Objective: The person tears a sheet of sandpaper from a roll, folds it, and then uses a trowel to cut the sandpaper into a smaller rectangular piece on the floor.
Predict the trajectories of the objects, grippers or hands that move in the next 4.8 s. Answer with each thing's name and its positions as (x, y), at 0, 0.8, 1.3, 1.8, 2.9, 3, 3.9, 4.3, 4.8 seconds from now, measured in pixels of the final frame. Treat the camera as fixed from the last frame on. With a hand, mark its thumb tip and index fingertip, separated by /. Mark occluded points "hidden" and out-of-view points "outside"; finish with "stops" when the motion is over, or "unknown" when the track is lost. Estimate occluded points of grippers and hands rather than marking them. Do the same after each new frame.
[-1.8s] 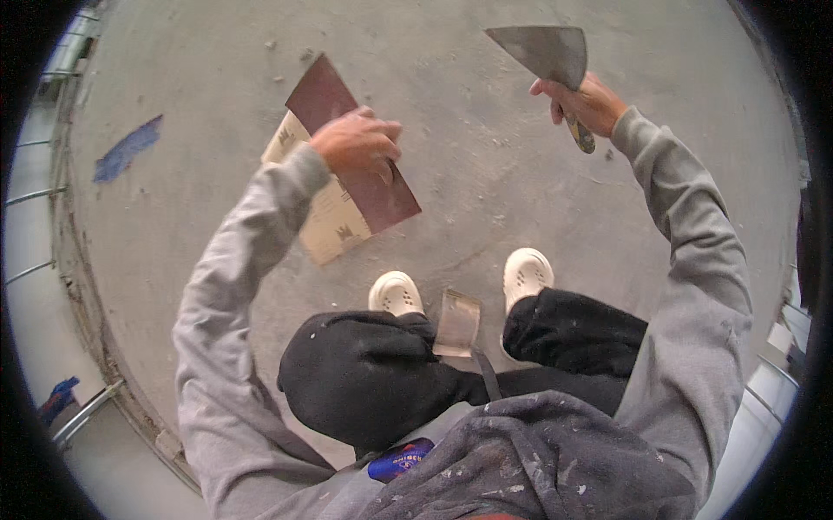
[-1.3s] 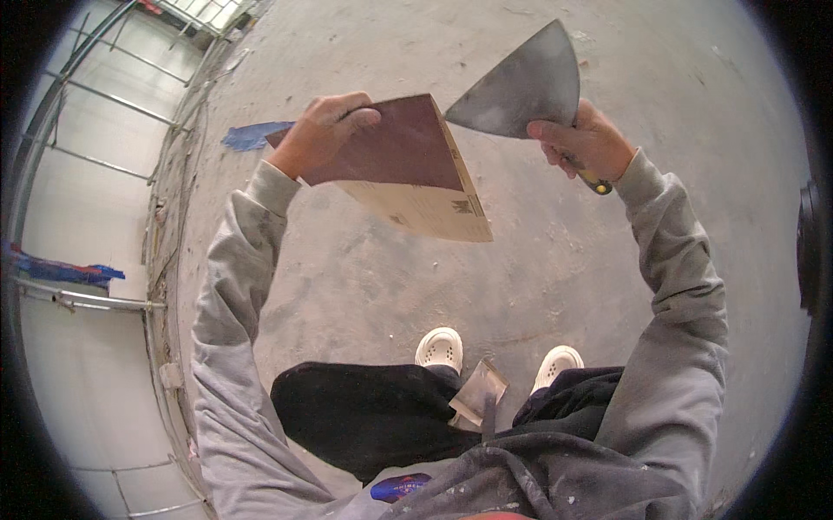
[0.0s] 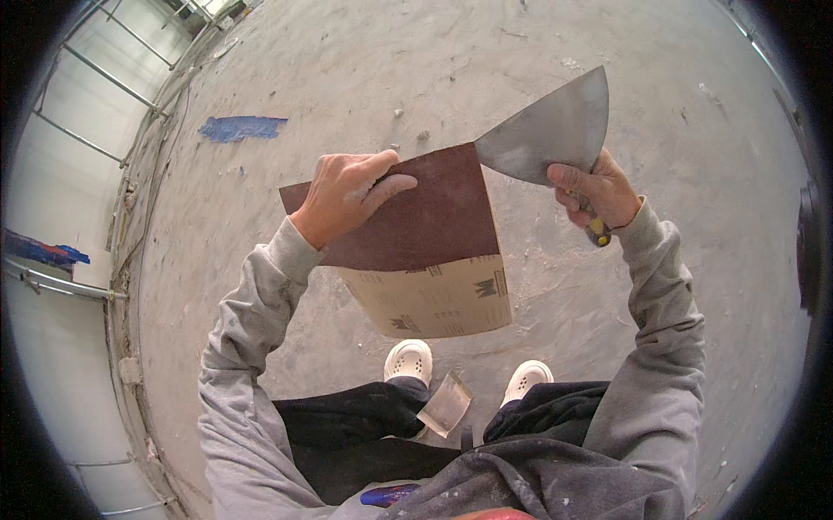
maroon sandpaper sheet with tan backing: (414, 237) (424, 251) (427, 243) (429, 254) (438, 259) (438, 260) (436, 211) (444, 231) (429, 253)
wide metal trowel with yellow-grey handle: (566, 149) (543, 167) (542, 187) (547, 188) (565, 186) (562, 189) (568, 164) (561, 165) (543, 172)
left hand: (416, 182)/(383, 178) (436, 173)/(409, 172) (445, 195)/(409, 185) (452, 212)/(411, 198) (459, 224)/(426, 205) (459, 226)/(429, 207) (414, 162)/(399, 162) (411, 193)/(397, 184) (398, 219)/(380, 204)
right hand: (540, 174)/(548, 179) (532, 179)/(528, 188) (522, 223)/(524, 231) (527, 229)/(534, 235) (538, 222)/(544, 232) (537, 222)/(542, 233) (570, 193)/(550, 184) (575, 213)/(530, 208) (555, 264)/(548, 264)

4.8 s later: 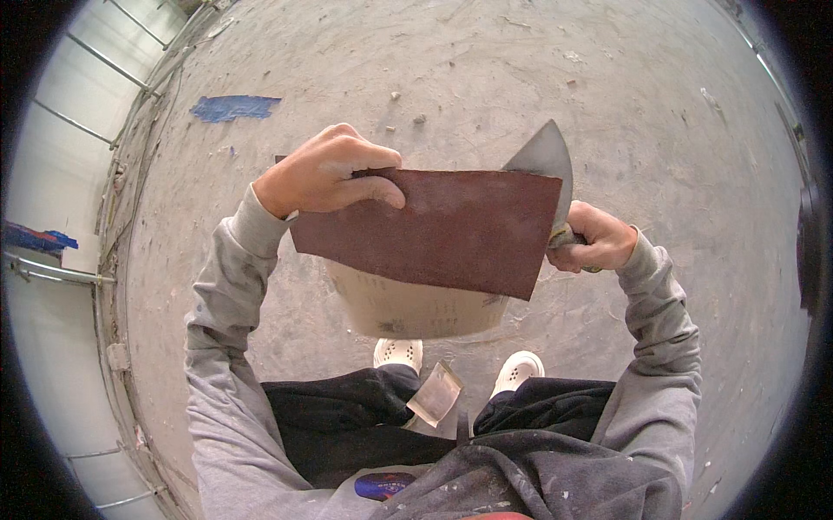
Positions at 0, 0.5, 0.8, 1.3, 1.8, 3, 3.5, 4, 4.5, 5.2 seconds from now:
maroon sandpaper sheet with tan backing: (426, 239) (414, 227) (416, 244) (407, 217) (424, 223) (449, 218) (454, 219) (430, 230) (447, 214) (443, 218)
wide metal trowel with yellow-grey handle: (549, 162) (566, 170) (557, 178) (538, 181) (537, 155) (529, 141) (535, 147) (533, 181) (515, 149) (570, 159)
left hand: (398, 203)/(378, 187) (394, 186)/(379, 173) (396, 192)/(377, 179) (401, 174)/(378, 164) (412, 184)/(389, 171) (430, 196)/(406, 174) (436, 198)/(409, 173) (423, 201)/(392, 178) stops
right hand: (557, 256)/(550, 256) (540, 238)/(552, 247) (528, 247)/(530, 246) (533, 245)/(529, 245) (518, 263)/(524, 269) (521, 266)/(503, 232) (527, 278)/(508, 249) (520, 269)/(510, 253) (528, 254)/(514, 230) (549, 247)/(543, 230)

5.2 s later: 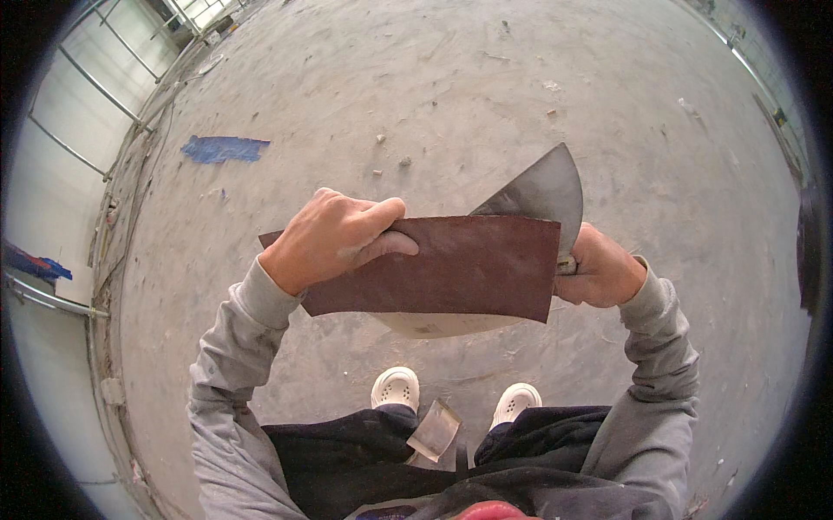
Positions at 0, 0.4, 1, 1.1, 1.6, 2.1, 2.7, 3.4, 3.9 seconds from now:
maroon sandpaper sheet with tan backing: (429, 270) (449, 278) (459, 236) (454, 240) (437, 265) (451, 268) (460, 268) (485, 256) (474, 236)
wide metal trowel with yellow-grey handle: (549, 201) (516, 218) (539, 162) (533, 167) (526, 212) (532, 209) (506, 210) (535, 184) (523, 176)
left hand: (412, 253)/(381, 231) (424, 264)/(392, 241) (402, 208)/(394, 201) (410, 211)/(398, 203) (404, 236)/(389, 222) (419, 240)/(403, 223) (429, 248)/(413, 231) (437, 231)/(426, 211) (388, 180)/(364, 177)
right hand: (532, 289)/(526, 272) (511, 324)/(491, 304) (522, 287)/(505, 244) (524, 295)/(507, 257) (522, 300)/(505, 270) (525, 307)/(506, 283) (537, 305)/(522, 281) (541, 307)/(524, 279) (526, 280)/(510, 252)

